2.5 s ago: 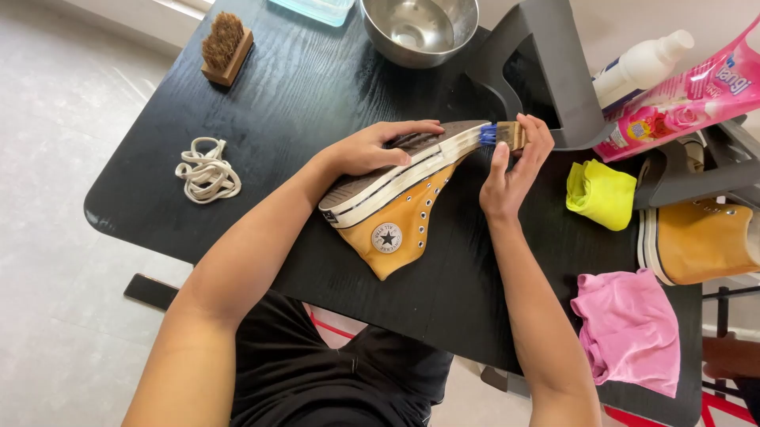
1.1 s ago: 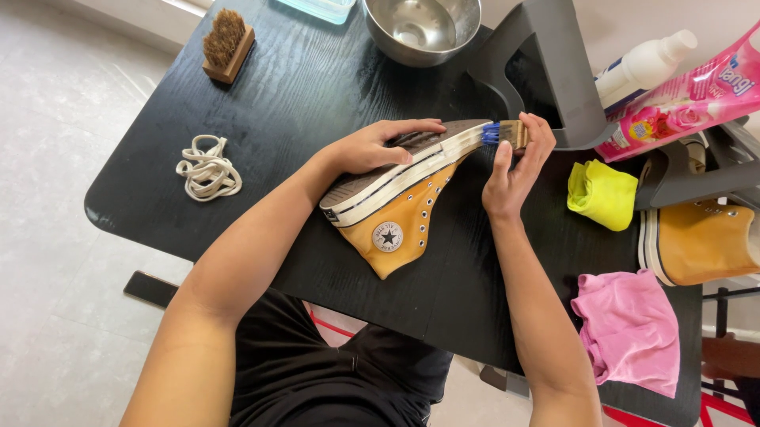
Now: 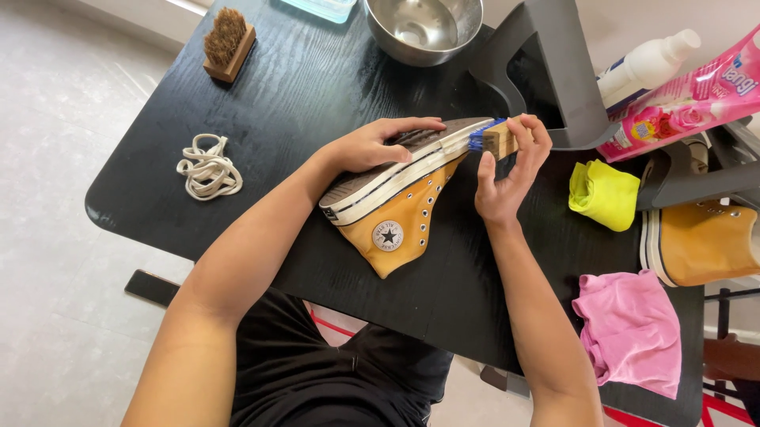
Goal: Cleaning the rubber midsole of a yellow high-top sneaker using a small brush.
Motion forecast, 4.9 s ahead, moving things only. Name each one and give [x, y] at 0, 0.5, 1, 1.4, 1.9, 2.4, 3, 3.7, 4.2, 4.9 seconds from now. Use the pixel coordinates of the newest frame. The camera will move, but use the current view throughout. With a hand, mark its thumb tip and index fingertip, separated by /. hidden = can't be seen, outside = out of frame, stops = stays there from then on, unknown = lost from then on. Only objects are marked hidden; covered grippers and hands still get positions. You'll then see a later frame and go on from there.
left hand: [410, 157]/[444, 125] [410, 158]/[443, 126] [412, 158]/[442, 126] [412, 158]/[443, 125] [406, 157]/[441, 123] [405, 155]/[439, 122] [413, 158]/[440, 124] [409, 156]/[436, 110] stops
right hand: [486, 152]/[506, 123] [484, 153]/[505, 124] [482, 154]/[504, 125] [463, 168]/[487, 133] [475, 157]/[497, 125] [493, 143]/[515, 111] [491, 144]/[511, 113] [466, 158]/[497, 129] [461, 162]/[492, 136] [487, 146]/[516, 120]

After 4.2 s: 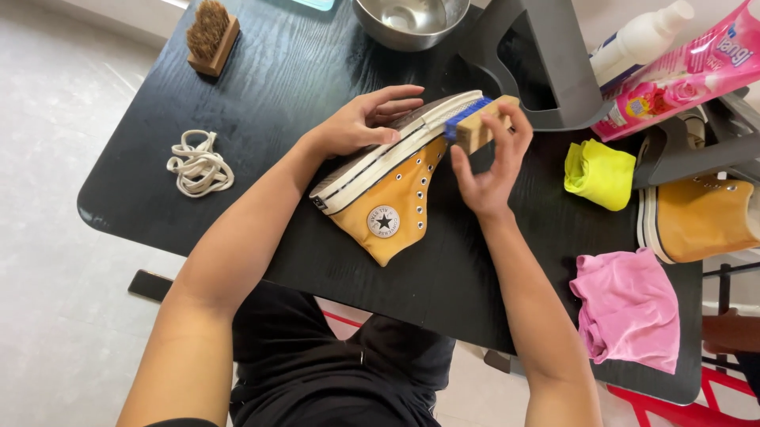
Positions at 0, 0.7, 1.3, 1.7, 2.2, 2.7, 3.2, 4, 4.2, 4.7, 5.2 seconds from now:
wooden brush with blue bristles: [480, 123] [492, 114] [496, 117] [495, 117] [484, 123] [496, 112] [482, 115] [478, 117] [498, 109] stops
left hand: [399, 140]/[420, 88] [400, 143]/[421, 92] [404, 145]/[424, 95] [403, 143]/[424, 96] [402, 142]/[425, 97] [404, 141]/[429, 98] [406, 143]/[426, 110] [408, 146]/[429, 106] stops
right hand: [453, 145]/[483, 116] [479, 127]/[507, 98] [484, 128]/[509, 99] [484, 130]/[508, 102] [465, 135]/[497, 105] [479, 125]/[511, 108] [455, 133]/[487, 112] [449, 142]/[476, 109] [486, 124]/[516, 96] [500, 121]/[521, 95] [501, 122]/[523, 94]

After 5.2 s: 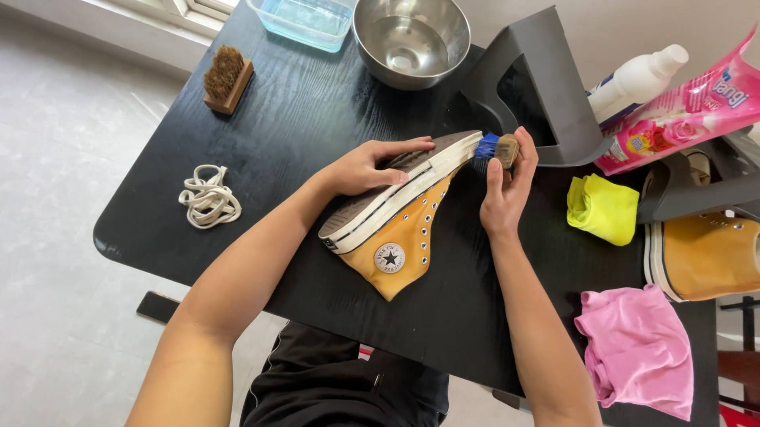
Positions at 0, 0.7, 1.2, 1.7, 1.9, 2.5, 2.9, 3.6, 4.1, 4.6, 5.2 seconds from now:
wooden brush with blue bristles: [500, 149] [500, 150] [497, 150] [489, 152] [490, 152] [457, 168] [459, 167] [480, 158] [478, 159] [492, 152] [478, 157]
right hand: [498, 161]/[519, 135] [495, 162]/[517, 137] [486, 163]/[514, 134] [474, 166]/[505, 137] [474, 167]/[505, 137] [428, 191]/[465, 158] [425, 192]/[460, 163] [457, 180]/[492, 155] [455, 179]/[494, 153] [474, 166]/[513, 142] [450, 179]/[487, 151]

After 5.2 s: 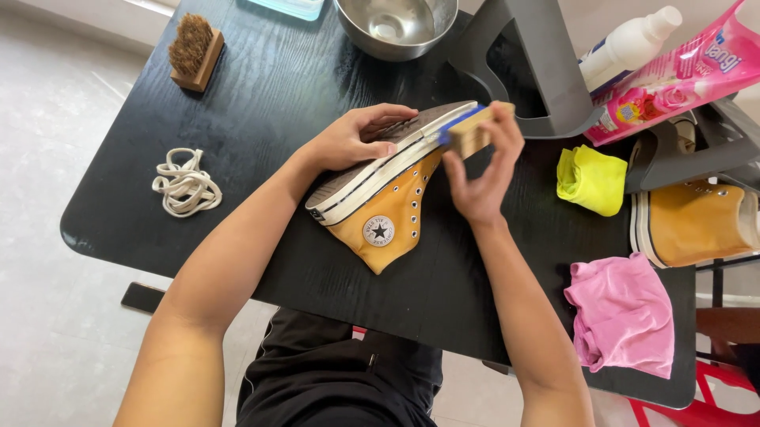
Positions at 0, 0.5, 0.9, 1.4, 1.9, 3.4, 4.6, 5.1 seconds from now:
wooden brush with blue bristles: [473, 130] [453, 142] [466, 136] [467, 136] [480, 130] [469, 134] stops
right hand: [444, 155]/[482, 124] [415, 169]/[453, 135] [432, 162]/[470, 129] [438, 160]/[473, 130] [454, 152]/[500, 117] [439, 161]/[464, 127] [442, 170]/[459, 131] [448, 165]/[465, 126]

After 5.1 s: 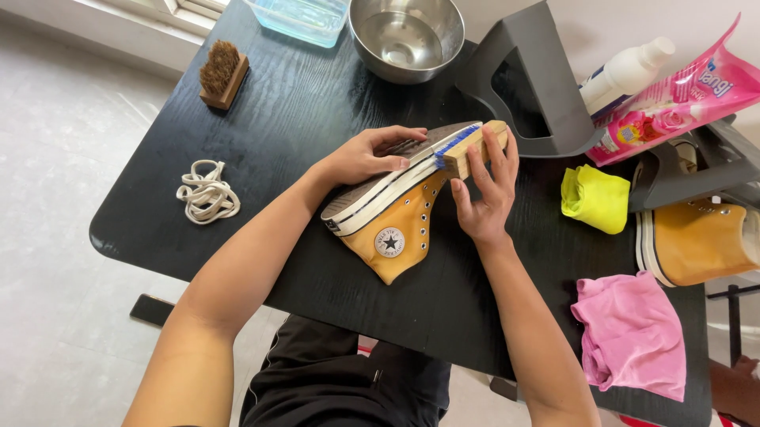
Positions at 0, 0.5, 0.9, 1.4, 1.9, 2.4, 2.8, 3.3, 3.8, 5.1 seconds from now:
wooden brush with blue bristles: [471, 149] [476, 149] [474, 148] [462, 145] [459, 143] [419, 172] [432, 162] [442, 153] [446, 150] [429, 159]
left hand: [408, 169]/[424, 138] [409, 169]/[426, 138] [410, 170]/[427, 139] [414, 163]/[427, 136] [411, 147]/[430, 136] [406, 144]/[430, 130] [408, 143]/[430, 128] [409, 146]/[431, 132] [387, 193]/[408, 140] [398, 151]/[417, 133]
right hand: [453, 179]/[469, 143] [455, 179]/[473, 143] [449, 176]/[469, 141] [435, 176]/[451, 140] [431, 174]/[445, 136] [406, 212]/[404, 172] [419, 200]/[417, 158] [424, 195]/[421, 153] [434, 187]/[434, 147] [411, 195]/[416, 152]

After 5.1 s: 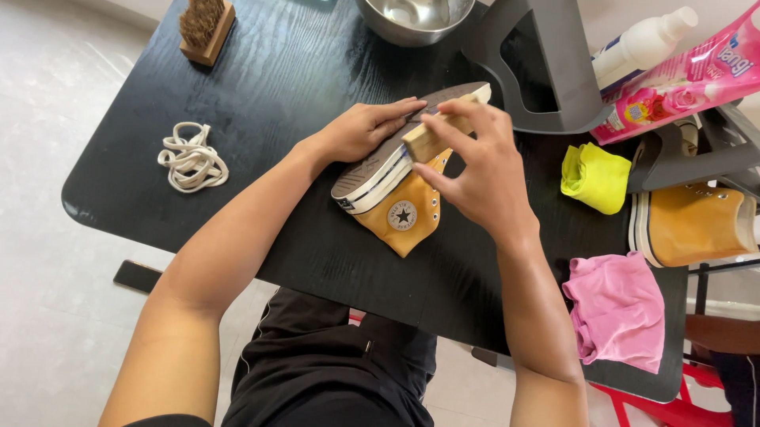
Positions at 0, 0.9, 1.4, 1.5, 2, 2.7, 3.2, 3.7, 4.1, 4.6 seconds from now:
wooden brush with blue bristles: [438, 130] [440, 127] [462, 111] [462, 117] [446, 137] [395, 188] [404, 164] [399, 163] [406, 167] [401, 183]
right hand: [416, 168]/[425, 122] [419, 165]/[422, 121] [438, 143]/[444, 104] [437, 151]/[446, 108] [429, 175]/[430, 135] [386, 231]/[378, 184] [384, 203]/[388, 153] [369, 196]/[385, 149] [377, 203]/[395, 159] [389, 220]/[392, 178]

